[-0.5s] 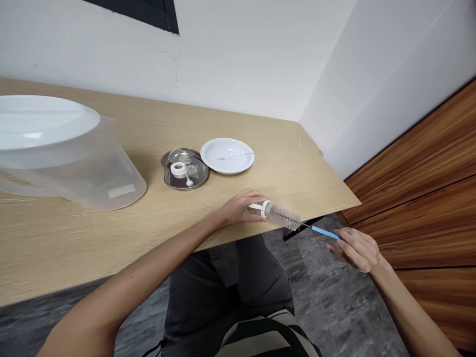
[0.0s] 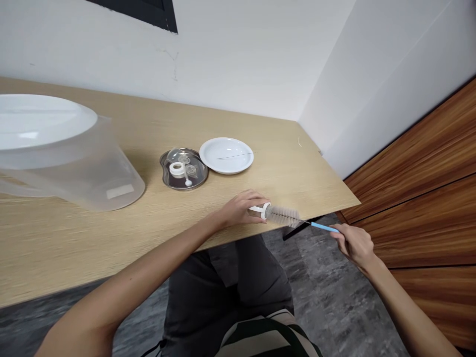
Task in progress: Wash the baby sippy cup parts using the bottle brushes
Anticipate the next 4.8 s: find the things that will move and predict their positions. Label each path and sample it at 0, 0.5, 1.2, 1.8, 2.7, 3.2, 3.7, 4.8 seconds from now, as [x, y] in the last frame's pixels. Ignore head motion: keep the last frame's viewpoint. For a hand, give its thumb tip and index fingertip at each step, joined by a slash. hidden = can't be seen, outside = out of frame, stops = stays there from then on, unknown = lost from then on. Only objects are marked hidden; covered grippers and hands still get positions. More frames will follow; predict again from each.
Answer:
right hand: [332, 231]/[329, 228] [335, 238]/[330, 234] [331, 232]/[332, 241] [332, 234]/[331, 228] [339, 236]/[339, 230] [339, 234]/[340, 227] [341, 233]/[339, 233] [334, 226]/[331, 232]

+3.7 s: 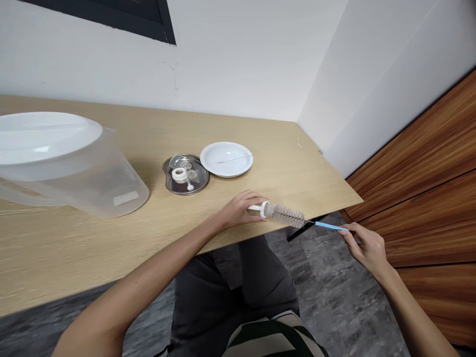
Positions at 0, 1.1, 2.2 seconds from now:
right hand: [342, 231]/[340, 232] [334, 225]/[332, 231] [343, 239]/[334, 236]

